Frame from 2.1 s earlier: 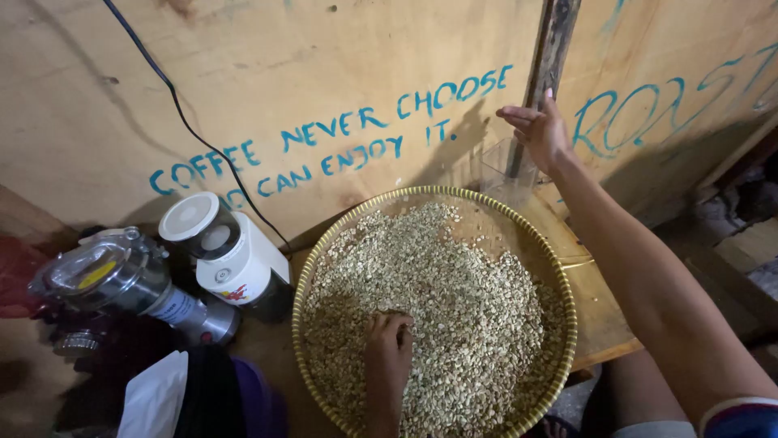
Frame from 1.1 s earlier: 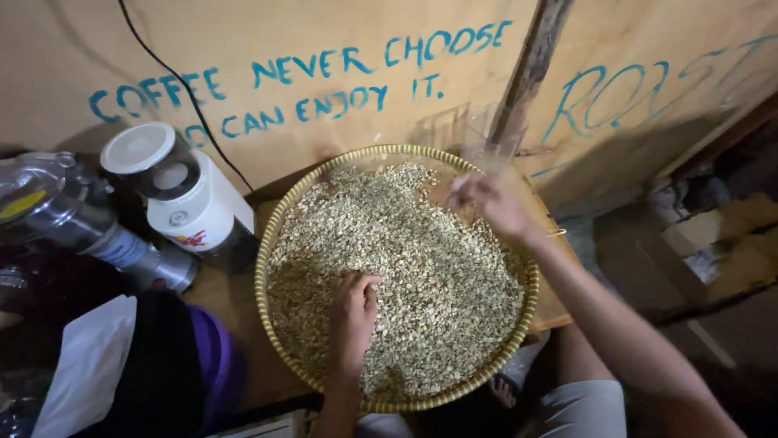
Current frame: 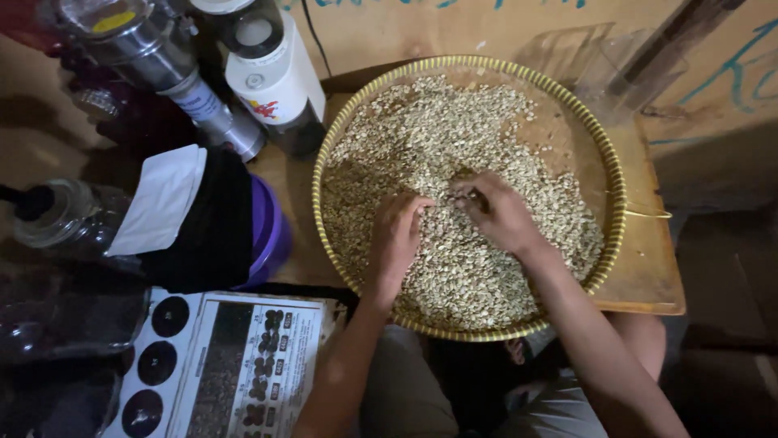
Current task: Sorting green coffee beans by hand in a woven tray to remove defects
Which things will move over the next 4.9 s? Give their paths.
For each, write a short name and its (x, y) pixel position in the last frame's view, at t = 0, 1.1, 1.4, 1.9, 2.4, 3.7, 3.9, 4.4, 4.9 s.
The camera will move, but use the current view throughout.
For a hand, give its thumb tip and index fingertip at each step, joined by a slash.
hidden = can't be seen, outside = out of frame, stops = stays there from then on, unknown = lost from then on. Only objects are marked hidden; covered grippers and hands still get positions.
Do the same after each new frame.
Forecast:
left hand: (417, 215)/(432, 206) (430, 221)/(435, 216) (421, 221)/(431, 218) (437, 220)/(438, 211) (428, 216)/(436, 213) (430, 222)/(437, 214) (429, 217)/(436, 213) (450, 228)/(445, 212) (415, 211)/(429, 195)
right hand: (461, 207)/(453, 186) (458, 222)/(451, 212) (464, 227)/(455, 218) (470, 218)/(459, 208) (468, 210)/(463, 199) (473, 212)/(462, 200) (475, 210)/(464, 197) (471, 207)/(468, 191) (458, 222)/(449, 197)

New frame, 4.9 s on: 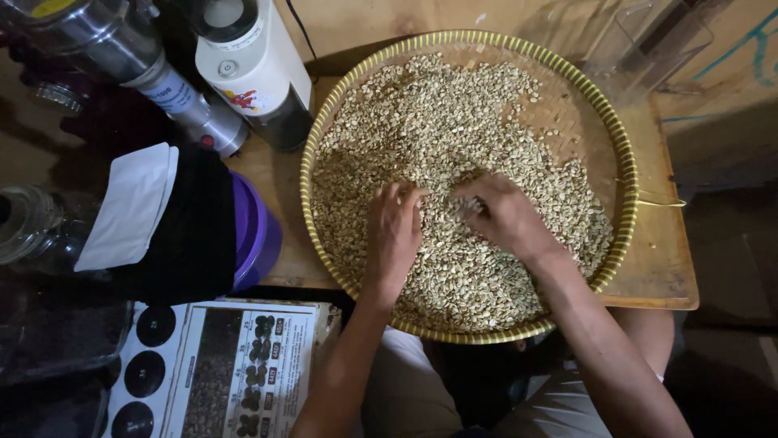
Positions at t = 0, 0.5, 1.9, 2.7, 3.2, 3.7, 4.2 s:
small bunch of defective green coffee beans: hidden hidden hidden hidden (445, 217) (451, 219) (464, 197)
left hand: (411, 209)/(426, 192) (401, 210)/(412, 181) (425, 216)/(427, 215) (437, 224)/(437, 218) (436, 225)/(435, 220) (440, 223)/(443, 221) (398, 200)/(407, 192)
right hand: (457, 220)/(448, 194) (450, 207)/(430, 182) (452, 228)/(447, 220) (464, 218)/(460, 207) (453, 229)/(449, 217) (453, 233)/(455, 220) (464, 207)/(467, 204)

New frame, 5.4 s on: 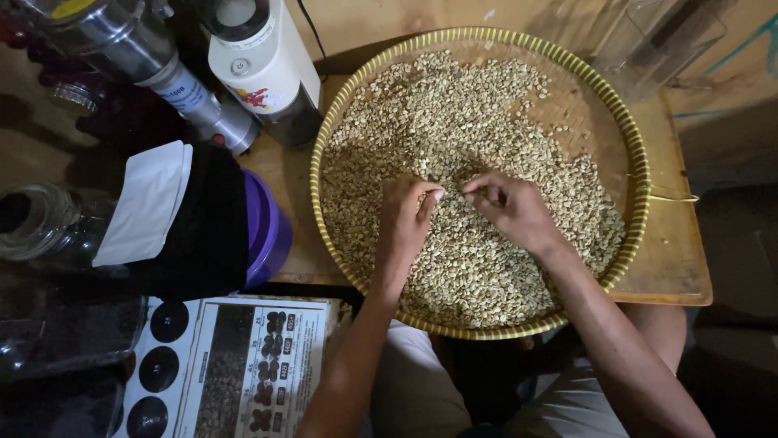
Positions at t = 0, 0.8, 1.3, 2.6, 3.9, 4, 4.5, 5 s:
small bunch of defective green coffee beans: (466, 193) (461, 195) (468, 197) hidden (476, 189) (472, 196) (485, 183) (473, 199)
left hand: (436, 194)/(438, 193) (445, 198)/(444, 197) (429, 195)/(436, 188) (436, 215)/(439, 208) (437, 197)/(437, 193) (460, 217)/(451, 202) (469, 224)/(469, 214) (427, 196)/(435, 190)
right hand: (474, 210)/(469, 199) (467, 206)/(468, 200) (476, 202)/(476, 205) (459, 237)/(449, 225) (476, 194)/(481, 200) (474, 208)/(475, 198) (486, 193)/(485, 182) (477, 213)/(469, 200)

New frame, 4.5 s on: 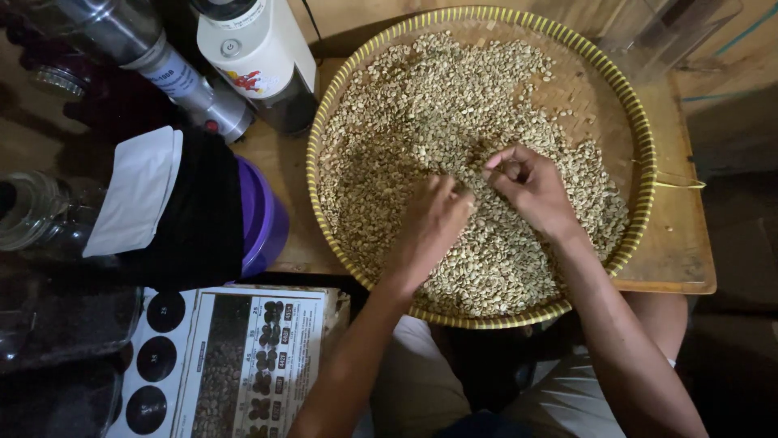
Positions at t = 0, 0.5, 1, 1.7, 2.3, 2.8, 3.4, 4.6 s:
small bunch of defective green coffee beans: (486, 170) (474, 187) hidden hidden (465, 194) (462, 198) (459, 201) hidden
left hand: (469, 212)/(470, 203) (427, 184)/(435, 178) (427, 187)/(435, 181) (425, 193)/(431, 190) (427, 204)/(429, 201) (430, 212)/(430, 206) (430, 199)/(431, 193) (438, 209)/(444, 198)
right hand: (487, 181)/(487, 169) (478, 202)/(470, 188) (460, 210)/(452, 198) (495, 184)/(483, 188) (471, 205)/(462, 195) (472, 211)/(461, 203) (464, 206)/(455, 199) (490, 150)/(490, 183)

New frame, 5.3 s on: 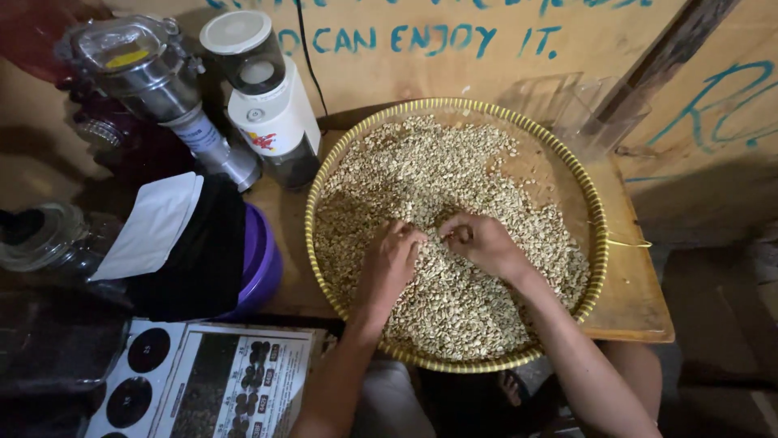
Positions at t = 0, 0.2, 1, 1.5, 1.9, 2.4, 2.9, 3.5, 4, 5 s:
small bunch of defective green coffee beans: hidden hidden hidden (459, 225) hidden hidden hidden (456, 231) (452, 233) (447, 240)
left hand: (414, 247)/(424, 241) (408, 242)/(418, 236) (413, 244)/(422, 239) (426, 251)/(431, 243) (430, 256)/(435, 249) (433, 259)/(434, 258) (437, 264)/(440, 262) (437, 266)/(437, 266) (438, 266)/(438, 266) (423, 240)/(423, 233)
right hand: (449, 252)/(440, 238) (450, 256)/(438, 249) (467, 264)/(454, 255) (466, 247)/(460, 227) (470, 265)/(460, 252) (452, 261)/(447, 252) (474, 236)/(456, 236) (459, 236)/(459, 249) (453, 238)/(455, 252) (451, 251)/(447, 239)

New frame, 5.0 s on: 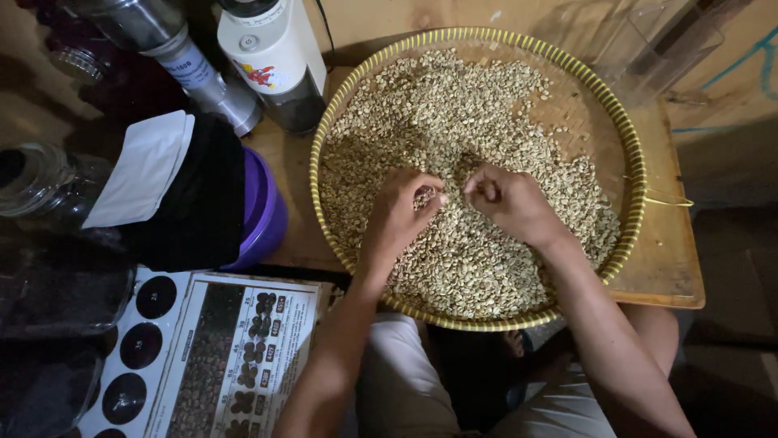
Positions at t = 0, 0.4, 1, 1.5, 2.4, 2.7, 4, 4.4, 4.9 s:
left hand: (440, 194)/(440, 187) (452, 288)/(444, 198) (418, 190)/(430, 177) (418, 202)/(424, 200) (413, 202)/(422, 198) (413, 202)/(424, 196) (426, 207)/(430, 196) (428, 208)/(430, 196) (420, 205)/(427, 198)
right hand: (470, 208)/(467, 194) (475, 213)/(467, 198) (471, 214)/(463, 198) (450, 214)/(442, 202) (467, 198)/(458, 199) (476, 196)/(461, 197) (457, 219)/(447, 208) (455, 210)/(446, 196) (471, 204)/(458, 198)

